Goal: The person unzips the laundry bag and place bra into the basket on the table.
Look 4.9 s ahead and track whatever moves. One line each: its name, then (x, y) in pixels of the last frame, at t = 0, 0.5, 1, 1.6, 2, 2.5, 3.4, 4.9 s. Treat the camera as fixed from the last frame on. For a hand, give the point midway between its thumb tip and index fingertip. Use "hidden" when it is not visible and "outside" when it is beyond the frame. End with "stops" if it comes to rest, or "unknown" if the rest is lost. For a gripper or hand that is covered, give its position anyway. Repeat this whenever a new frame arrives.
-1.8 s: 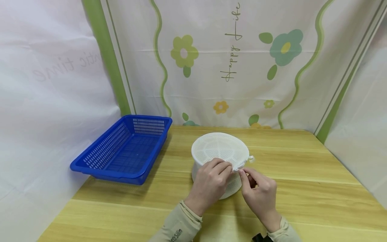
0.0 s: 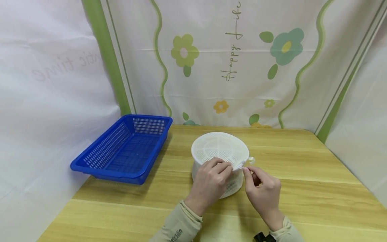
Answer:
left hand: (231, 171) (232, 171) (233, 170) (222, 162) (206, 155) stops
right hand: (246, 171) (248, 169) (248, 169) (251, 173) (253, 171) (250, 159) (226, 164) (217, 164)

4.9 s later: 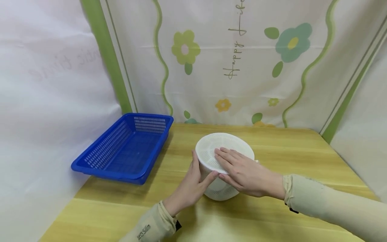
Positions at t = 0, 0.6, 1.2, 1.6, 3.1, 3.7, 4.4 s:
left hand: (205, 160) (205, 158) (203, 159) (202, 159) (203, 159) (207, 153) (210, 153)
right hand: (217, 167) (217, 165) (217, 166) (217, 169) (217, 169) (220, 164) (232, 162)

